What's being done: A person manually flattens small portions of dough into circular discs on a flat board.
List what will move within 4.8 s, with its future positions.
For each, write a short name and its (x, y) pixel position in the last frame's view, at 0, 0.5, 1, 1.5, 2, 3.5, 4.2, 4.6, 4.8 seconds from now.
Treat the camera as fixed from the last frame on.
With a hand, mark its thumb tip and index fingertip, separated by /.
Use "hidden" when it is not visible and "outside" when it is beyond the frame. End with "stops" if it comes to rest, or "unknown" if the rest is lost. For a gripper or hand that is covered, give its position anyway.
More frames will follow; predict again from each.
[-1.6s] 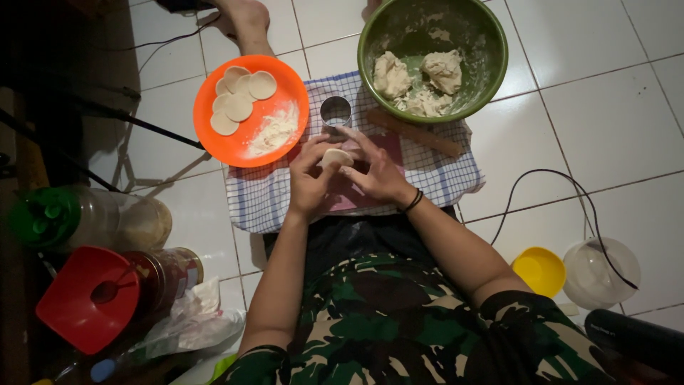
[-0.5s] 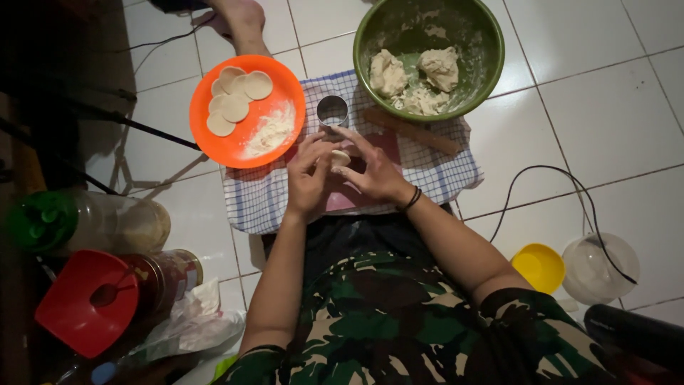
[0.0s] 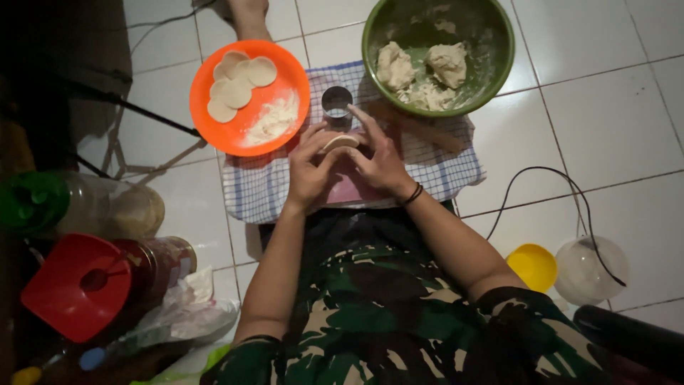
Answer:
left hand: (345, 149)/(346, 140) (333, 142)/(339, 140) (340, 142)/(345, 144) (336, 146)/(345, 144) (338, 147)/(344, 144) (335, 144)/(338, 147) (334, 144)/(333, 146) (348, 155)/(342, 146) (342, 145)/(340, 146)
right hand: (345, 154)/(348, 108) (339, 165)/(339, 118) (335, 165)/(338, 117) (331, 168)/(331, 119) (338, 167)/(333, 127) (334, 164)/(332, 121) (342, 155)/(352, 106) (344, 159)/(350, 112) (340, 162)/(344, 116)

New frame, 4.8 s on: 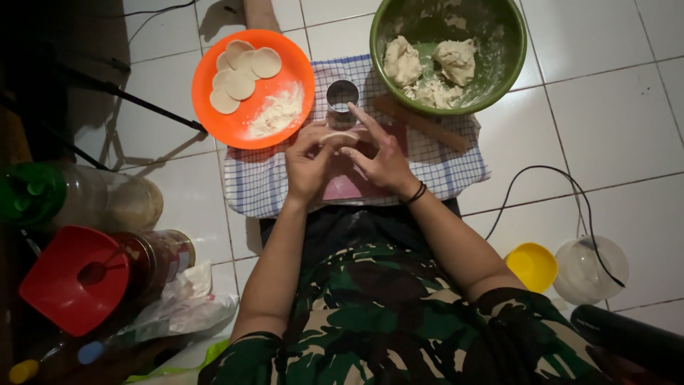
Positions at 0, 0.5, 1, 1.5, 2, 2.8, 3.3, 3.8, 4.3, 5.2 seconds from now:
flat dough disc: (339, 139) (332, 138) (335, 144) (330, 143) (326, 136) (334, 140) (337, 143) (338, 133) (346, 143) (355, 145)
small dough scrap: hidden hidden hidden hidden (362, 132) (416, 138) (489, 66) hidden hidden hidden
left hand: (345, 139)/(342, 139) (338, 139)/(328, 127) (351, 152)/(345, 139) (342, 145)/(339, 141) (322, 129)/(319, 120) (333, 131)/(328, 118) (336, 137)/(334, 122) (337, 131)/(333, 116) (352, 142)/(345, 123) (342, 134)/(339, 131)
right hand: (341, 155)/(347, 109) (343, 146)/(345, 115) (349, 141)/(346, 134) (339, 154)/(338, 143) (356, 136)/(352, 136) (422, 118)/(426, 140) (478, 55)/(472, 65) (400, 109)/(390, 115) (353, 149)/(353, 146) (359, 136)/(356, 132)

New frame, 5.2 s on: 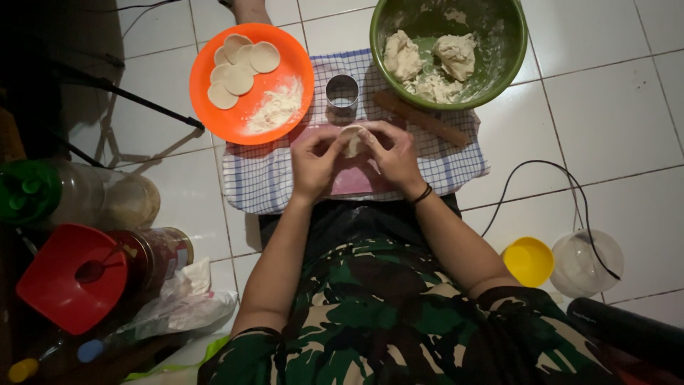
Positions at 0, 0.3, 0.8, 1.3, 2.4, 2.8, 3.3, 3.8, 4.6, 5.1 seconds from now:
left hand: (341, 130)/(337, 126) (351, 137)/(348, 129) (344, 131)/(342, 127) (348, 134)/(343, 131) (355, 149)/(350, 138) (358, 151)/(359, 144) (348, 138)/(344, 128) (336, 130)/(335, 125) (343, 136)/(344, 141) (340, 131)/(342, 133)
right hand: (358, 132)/(355, 128) (364, 134)/(364, 123) (362, 135)/(373, 100) (360, 138)/(364, 118) (349, 158)/(344, 127) (349, 165)/(341, 112) (344, 160)/(339, 124) (350, 145)/(348, 133) (345, 149)/(345, 134) (350, 147)/(350, 140)

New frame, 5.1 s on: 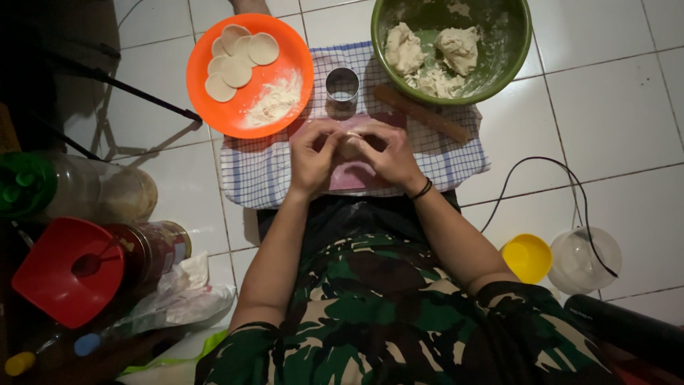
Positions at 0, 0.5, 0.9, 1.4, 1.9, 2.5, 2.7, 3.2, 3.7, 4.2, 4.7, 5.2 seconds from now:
flat dough disc: (349, 142) (354, 141) (357, 143) (351, 138) (355, 129) (353, 129) (354, 127) (352, 129) (357, 123) (348, 128) (343, 138) (343, 137)
left hand: (341, 126)/(343, 127) (349, 128)/(344, 127) (353, 143)/(350, 133) (340, 134)/(340, 127) (346, 135)/(342, 123) (348, 139)/(340, 120) (353, 147)/(346, 122) (352, 147)/(343, 115) (353, 148)/(342, 109) (355, 147)/(343, 108) (337, 131)/(332, 121) (333, 126)/(336, 125)
right hand: (351, 142)/(351, 135) (354, 133)/(350, 124) (360, 131)/(357, 133) (357, 133)/(357, 124) (357, 138)/(363, 113) (359, 137)/(363, 118) (359, 133)/(364, 116) (361, 130)/(364, 116) (364, 126)/(368, 115) (355, 137)/(356, 125) (349, 151)/(348, 123) (344, 152)/(343, 121)

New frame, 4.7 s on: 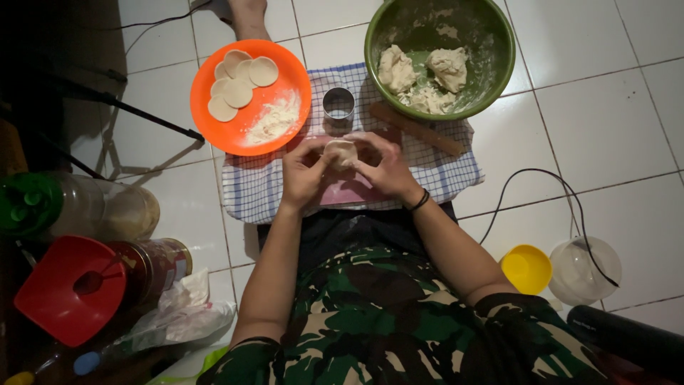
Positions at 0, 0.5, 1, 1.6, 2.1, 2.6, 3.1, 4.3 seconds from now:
flat dough disc: (340, 153) (340, 153) (341, 145) (342, 150) (339, 155) (342, 149) (341, 153) (360, 153)
left hand: (334, 147)/(329, 138) (330, 142)/(333, 141) (334, 146)/(335, 134) (339, 149)/(339, 144) (342, 150)/(347, 140) (334, 147)/(340, 127) (332, 149)/(340, 126) (351, 151)/(358, 137)
right hand: (346, 166)/(344, 139) (341, 166)/(339, 137) (349, 151)/(351, 123) (341, 162)/(344, 126) (340, 169)/(340, 131) (345, 159)/(348, 125) (349, 156)/(350, 126) (360, 162)/(359, 127)

